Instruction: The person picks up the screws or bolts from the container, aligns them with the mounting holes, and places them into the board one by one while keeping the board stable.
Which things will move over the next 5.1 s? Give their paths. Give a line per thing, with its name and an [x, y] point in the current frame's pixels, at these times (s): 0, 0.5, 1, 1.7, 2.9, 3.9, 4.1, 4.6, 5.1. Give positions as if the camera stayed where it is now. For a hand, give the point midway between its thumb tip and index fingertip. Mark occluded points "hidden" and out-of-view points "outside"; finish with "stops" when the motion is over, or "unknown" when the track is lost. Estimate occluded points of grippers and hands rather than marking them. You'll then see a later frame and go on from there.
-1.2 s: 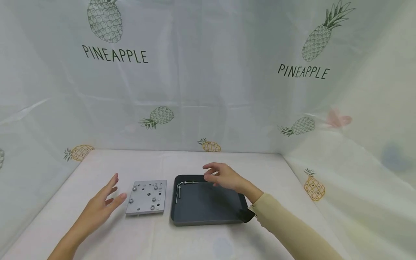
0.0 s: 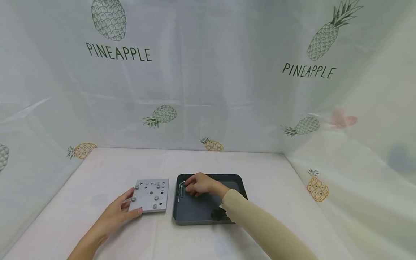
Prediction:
long silver screw: [181, 191] [181, 191] [180, 191] [181, 187] [148, 173] [141, 177] [140, 177] [140, 180] [140, 182]
right hand: [184, 191] [182, 192] [179, 192] [179, 186] [146, 173] [138, 180] [138, 180] [137, 184] [150, 177]

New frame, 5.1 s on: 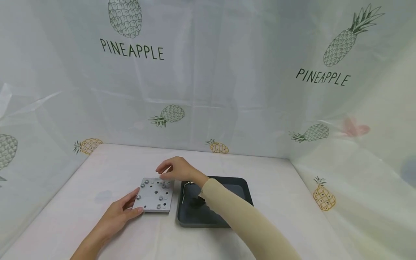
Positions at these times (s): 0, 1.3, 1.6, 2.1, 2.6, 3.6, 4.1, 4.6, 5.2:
thin silver screw: [183, 199] [183, 199] [183, 199] [183, 198] [184, 197] [184, 194] [184, 186] [181, 178] [170, 175]
right hand: [157, 177] [188, 202] [185, 202] [184, 202] [185, 202] [186, 198] [184, 190] [180, 181] [170, 180]

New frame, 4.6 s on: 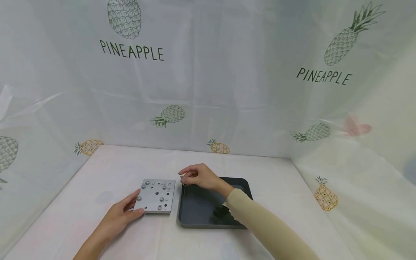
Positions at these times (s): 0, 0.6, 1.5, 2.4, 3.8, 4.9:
thin silver screw: [182, 178] [171, 176] [159, 180] [158, 181] stops
right hand: [181, 181] [171, 181] [159, 182] [157, 185] [195, 190] [195, 194]

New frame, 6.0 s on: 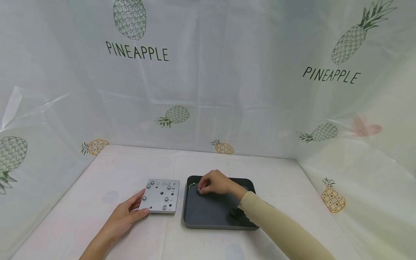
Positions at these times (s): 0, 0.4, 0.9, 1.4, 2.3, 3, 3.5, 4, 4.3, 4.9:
silver bolt: [200, 191] [199, 187] [192, 181] [182, 178] [174, 181] stops
right hand: [200, 194] [200, 191] [192, 185] [182, 180] [174, 183] [173, 184] [174, 185] [199, 181] [207, 187] [206, 192]

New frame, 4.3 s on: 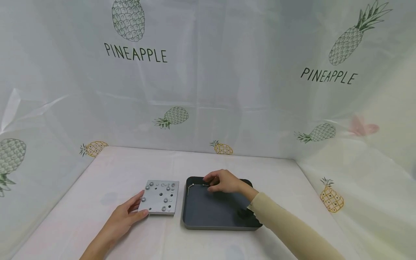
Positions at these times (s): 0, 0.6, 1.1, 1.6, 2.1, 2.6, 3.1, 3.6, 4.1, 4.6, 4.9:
short silver bolt: [205, 185] [204, 186] [203, 189] [204, 190] [202, 190] [203, 191] [200, 189] [185, 188] [175, 190] [172, 192] [172, 192]
right hand: [206, 188] [205, 193] [203, 193] [203, 194] [202, 194] [204, 196] [201, 192] [185, 191] [175, 194] [172, 196] [172, 196]

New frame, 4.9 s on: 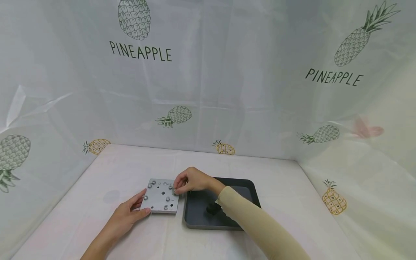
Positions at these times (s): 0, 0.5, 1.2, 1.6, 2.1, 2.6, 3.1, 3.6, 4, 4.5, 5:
right hand: [174, 195] [174, 196] [196, 185] [198, 192] [194, 193] [192, 195] [193, 196] [193, 197] [193, 195] stops

